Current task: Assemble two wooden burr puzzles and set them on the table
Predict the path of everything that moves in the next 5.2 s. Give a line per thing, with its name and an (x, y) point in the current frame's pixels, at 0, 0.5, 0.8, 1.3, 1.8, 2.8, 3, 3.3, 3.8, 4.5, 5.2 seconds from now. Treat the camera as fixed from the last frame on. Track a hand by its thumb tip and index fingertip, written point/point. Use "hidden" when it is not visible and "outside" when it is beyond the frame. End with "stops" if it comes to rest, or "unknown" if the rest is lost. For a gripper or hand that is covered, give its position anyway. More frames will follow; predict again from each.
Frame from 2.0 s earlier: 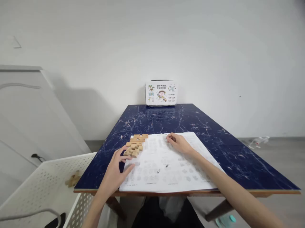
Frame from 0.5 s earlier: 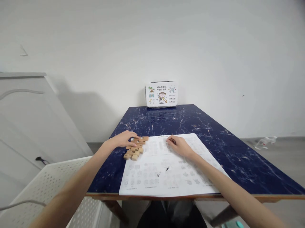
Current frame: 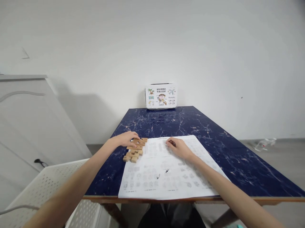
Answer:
flat brown slotted wooden slat: (143, 140) (152, 137) (165, 141) (170, 141) (166, 143) (160, 134) (161, 134) (161, 133) (162, 136) (164, 141) (169, 137)
flat brown slotted wooden slat: (140, 142) (151, 141) (165, 146) (171, 146) (169, 149) (167, 149) (167, 147) (169, 147) (169, 147) (169, 147) hidden
flat brown slotted wooden slat: (138, 145) (147, 146) (162, 151) (170, 151) (169, 154) (169, 154) (169, 154) (167, 154) (168, 153) (177, 134) (175, 134)
left hand: (136, 147)/(140, 140) (148, 145)/(149, 140) (164, 151)/(162, 145) (170, 149)/(167, 139) (165, 144)/(166, 140) (161, 133)/(161, 134) (160, 132)/(162, 136) (159, 132)/(161, 135) (159, 137)/(161, 140) (171, 150)/(166, 147) (167, 138)/(168, 141)
right hand: (169, 143)/(167, 145) (169, 140)/(168, 142) (172, 135)/(172, 138) (174, 135)/(173, 137) (173, 137)/(172, 139) (165, 149)/(169, 148) (166, 146)/(169, 145) (165, 157)/(167, 152) (165, 158)/(169, 154) (176, 130)/(177, 137) (176, 130)/(170, 132)

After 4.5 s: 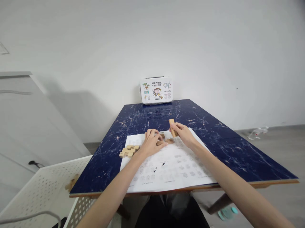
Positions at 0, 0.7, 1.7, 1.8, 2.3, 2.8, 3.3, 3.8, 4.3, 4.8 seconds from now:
flat brown slotted wooden slat: (160, 136) (164, 132) (164, 133) (163, 133) (161, 131) (162, 133) (166, 131) (165, 131) (165, 129) (164, 128)
flat brown slotted wooden slat: (173, 128) (171, 128) (168, 127) (168, 127) (165, 126) (164, 128) (162, 129) (160, 129) stops
left hand: (167, 144)/(162, 142) (162, 132)/(163, 135) (162, 132)/(163, 136) (163, 133)/(164, 137) (158, 128)/(158, 131) (160, 130)/(158, 133) (161, 131)/(159, 134) (161, 132)/(159, 134) (160, 130)/(158, 132) (160, 130)/(157, 132)
right hand: (171, 124)/(172, 131) (171, 123)/(165, 127) (168, 128)/(164, 123) (168, 129)/(164, 123) (167, 128)/(163, 120) (165, 133)/(162, 123) (163, 137)/(160, 125) stops

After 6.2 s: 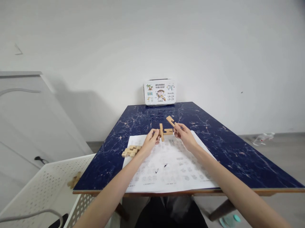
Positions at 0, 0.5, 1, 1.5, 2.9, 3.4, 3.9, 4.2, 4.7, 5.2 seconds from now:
flat brown slotted wooden slat: (165, 132) (166, 140) (167, 140) (167, 141) (190, 126) (193, 128) stops
flat brown slotted wooden slat: (173, 123) (168, 129) (165, 134) (166, 135) (192, 125) (192, 128) stops
flat brown slotted wooden slat: (162, 132) (162, 138) (161, 138) (160, 138) (188, 125) (192, 127) stops
pale notched wooden block: (135, 147) (135, 147) (135, 147) (135, 147) (135, 147) (135, 147) (135, 147) (137, 146) (159, 142) (160, 142)
pale notched wooden block: (131, 151) (131, 151) (131, 151) (131, 151) (131, 151) (131, 151) (131, 151) (133, 151) (158, 145) (159, 146)
pale notched wooden block: (128, 154) (128, 154) (128, 154) (128, 154) (128, 154) (128, 154) (128, 154) (130, 154) (158, 148) (159, 149)
left hand: (160, 129)/(159, 135) (163, 131)/(164, 134) (162, 132)/(163, 135) (163, 133)/(161, 136) (161, 131)/(161, 133) (161, 139)/(162, 143) (131, 160)/(131, 142) (134, 158)/(135, 143) (163, 153)/(159, 139) (154, 145)/(153, 144)
right hand: (175, 124)/(175, 127) (172, 127)/(171, 129) (169, 131)/(168, 134) (167, 135)/(168, 136) (188, 122)/(191, 125) (171, 130)/(171, 129) (167, 140)/(164, 140) stops

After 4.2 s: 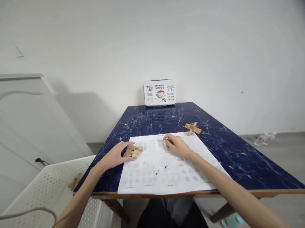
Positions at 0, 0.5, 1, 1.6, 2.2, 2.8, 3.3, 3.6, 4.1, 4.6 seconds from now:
pale notched wooden block: (137, 148) (159, 143) (160, 143) (161, 142) (161, 141) (162, 142) (163, 133) stops
pale notched wooden block: (133, 152) (158, 146) stops
pale notched wooden block: (131, 155) (158, 149) (159, 150) (160, 150) (160, 150) (159, 150) (151, 134) (151, 134) (149, 135) (148, 139)
left hand: (135, 159)/(135, 144) (163, 154)/(160, 140) (155, 146)/(153, 145) (156, 150)/(154, 144) (157, 154)/(154, 150) (158, 151)/(155, 150) (152, 138)/(154, 140) (153, 139)/(156, 140) (152, 137)/(153, 139) (146, 140)/(147, 142)
right hand: (167, 141)/(164, 142) (166, 140)/(164, 141) (165, 141)/(163, 141) (164, 141)/(163, 141) (165, 141)/(163, 141) (166, 143)/(163, 142) (167, 135)/(166, 135) (167, 134)/(167, 134) (167, 135)/(166, 134) (167, 136)/(167, 137)

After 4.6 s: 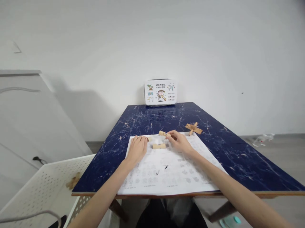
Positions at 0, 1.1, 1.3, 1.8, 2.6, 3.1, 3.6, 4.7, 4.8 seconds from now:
pale notched wooden block: (164, 134) (163, 138) (162, 141) (164, 138) (158, 150) stops
pale notched wooden block: (159, 146) (156, 142) (155, 142) (151, 133) (153, 137) (140, 132) (141, 133) (151, 135) (152, 135)
pale notched wooden block: (149, 139) hidden hidden hidden hidden (150, 139) (156, 130) (149, 135) (150, 134)
left hand: (147, 139)/(148, 141) (157, 146)/(157, 139) (157, 144)/(159, 140) (151, 135)/(151, 135) (152, 134)/(156, 139) (143, 130)/(145, 128) (147, 134)/(146, 132) (156, 140)/(159, 142) (156, 141)/(159, 142)
right hand: (167, 136)/(168, 137) (164, 140)/(161, 138) (163, 142)/(160, 138) (166, 140)/(166, 138) (161, 142)/(159, 139) (152, 143)/(149, 137) (158, 128)/(158, 132) (155, 135)/(157, 137) (156, 133)/(158, 136)

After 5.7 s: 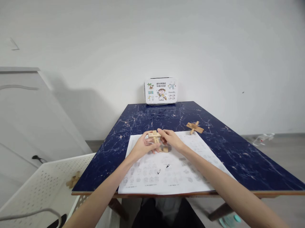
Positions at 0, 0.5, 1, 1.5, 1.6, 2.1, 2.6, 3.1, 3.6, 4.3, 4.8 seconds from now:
pale notched wooden block: (164, 149) (160, 148) (162, 133) (157, 133) (156, 133) (153, 135) (154, 134) (156, 137) (161, 136) (206, 138) (207, 138)
pale notched wooden block: (155, 137) (143, 130) (149, 131) (151, 133) (150, 133) (153, 137) (153, 135) (155, 136) (160, 135) (205, 137) (206, 137)
pale notched wooden block: (154, 134) (144, 128) (148, 129) (149, 131) (149, 132) (150, 135) (150, 135) (152, 137) (158, 136) (203, 138) (204, 138)
left hand: (161, 144)/(156, 133) (150, 133)/(144, 128) (155, 137)/(148, 129) (156, 139)/(149, 129) (156, 140)/(149, 129) (157, 144)/(152, 132) (157, 142)/(152, 130) (158, 144)/(154, 131) (159, 147)/(154, 130) (132, 157)/(133, 151) (126, 161)/(127, 157)
right hand: (158, 129)/(163, 138) (157, 152)/(159, 147) (162, 127)/(161, 129) (160, 133)/(156, 130) (160, 133)/(156, 131) (159, 137)/(152, 134) (158, 135)/(158, 138) (159, 135)/(161, 141) (165, 135)/(167, 142) (210, 139)/(212, 145) (215, 149)/(217, 155)

